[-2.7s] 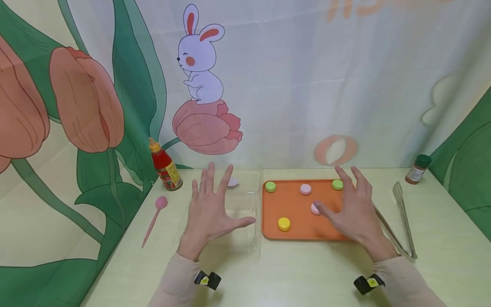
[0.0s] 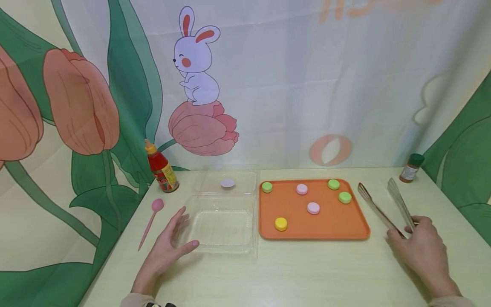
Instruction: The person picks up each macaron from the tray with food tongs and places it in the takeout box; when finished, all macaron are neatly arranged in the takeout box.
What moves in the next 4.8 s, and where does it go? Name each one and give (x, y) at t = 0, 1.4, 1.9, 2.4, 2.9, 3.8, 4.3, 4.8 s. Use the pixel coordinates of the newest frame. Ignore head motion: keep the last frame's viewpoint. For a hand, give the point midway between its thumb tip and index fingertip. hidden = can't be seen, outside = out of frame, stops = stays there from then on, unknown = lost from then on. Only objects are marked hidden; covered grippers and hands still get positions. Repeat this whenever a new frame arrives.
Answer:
metal food tongs: (391, 213) (355, 209) (341, 222) (343, 223) (344, 221) (287, 197) (243, 199) (225, 209)
pink macaron: (313, 208) (313, 208) (313, 208) (314, 207) (317, 202) (262, 182) (219, 190) (203, 202)
right hand: (391, 218) (356, 214) (344, 227) (344, 231) (345, 227) (298, 207) (256, 207) (238, 212)

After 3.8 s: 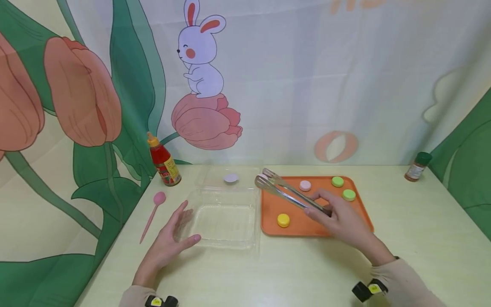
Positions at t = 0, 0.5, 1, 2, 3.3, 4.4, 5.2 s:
metal food tongs: (292, 194) (248, 195) (229, 204) (227, 211) (263, 179) (309, 189) (312, 225)
pink macaron: (265, 178) (222, 185) (206, 197) (205, 211) stops
right hand: (302, 204) (260, 203) (241, 208) (236, 213) (269, 189) (314, 198) (315, 231)

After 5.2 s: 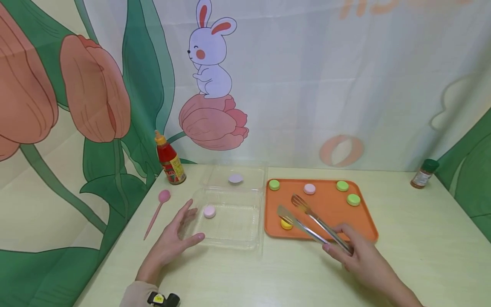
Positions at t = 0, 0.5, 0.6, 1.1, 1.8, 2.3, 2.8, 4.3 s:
metal food tongs: (316, 228) (314, 235) (314, 235) (315, 236) (318, 225) (307, 210) (265, 205) (247, 213)
yellow macaron: (286, 223) (286, 223) (286, 223) (288, 221) (291, 207) (283, 190) (242, 193) (229, 212)
right hand: (319, 234) (317, 241) (317, 241) (317, 241) (319, 231) (311, 217) (274, 213) (257, 218)

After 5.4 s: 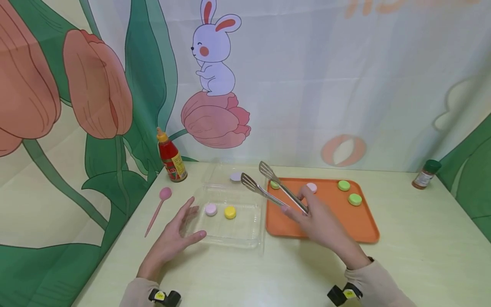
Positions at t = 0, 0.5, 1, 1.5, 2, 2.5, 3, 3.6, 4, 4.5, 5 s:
metal food tongs: (276, 190) (311, 186) (355, 200) (370, 215) (370, 218) (371, 219) (374, 217) (361, 210) (335, 201) (286, 205) (268, 212)
green macaron: (355, 200) (355, 200) (355, 200) (355, 200) (355, 200) (358, 199) (361, 196) (345, 185) (317, 177) (264, 183) (249, 197)
right hand: (285, 203) (315, 199) (354, 209) (369, 222) (368, 226) (370, 226) (372, 225) (359, 220) (336, 213) (294, 216) (276, 221)

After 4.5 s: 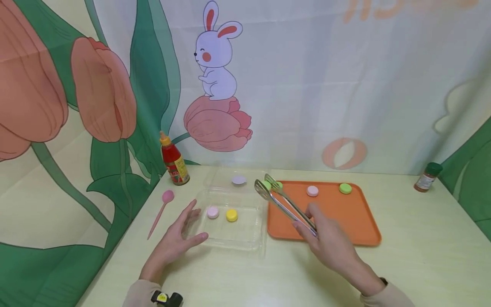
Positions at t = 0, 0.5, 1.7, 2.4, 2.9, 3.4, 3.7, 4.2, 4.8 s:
metal food tongs: (287, 207) (269, 214) (264, 215) (265, 208) (303, 178) (352, 176) (364, 183) (365, 197) (363, 204)
green macaron: (265, 185) (250, 199) (252, 213) stops
right hand: (295, 218) (278, 223) (271, 219) (273, 215) (306, 192) (349, 183) (357, 189) (361, 201) (359, 206)

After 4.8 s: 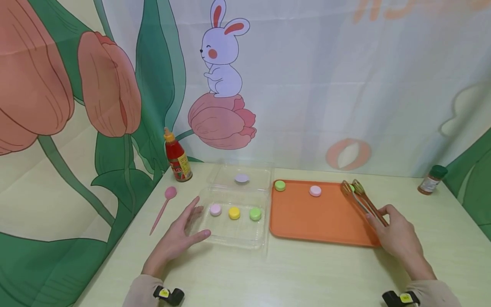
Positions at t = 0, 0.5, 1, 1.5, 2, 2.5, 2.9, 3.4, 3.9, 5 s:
metal food tongs: (366, 206) (365, 204) (358, 193) (319, 184) (274, 188) (239, 205) (230, 221) (228, 228) (229, 227) (246, 199)
green macaron: (350, 188) (351, 187) (342, 174) (300, 163) (252, 168) (217, 191) (209, 209) (208, 218) stops
right hand: (363, 207) (361, 208) (354, 201) (321, 195) (281, 200) (252, 215) (242, 226) (237, 233) (239, 233) (257, 207)

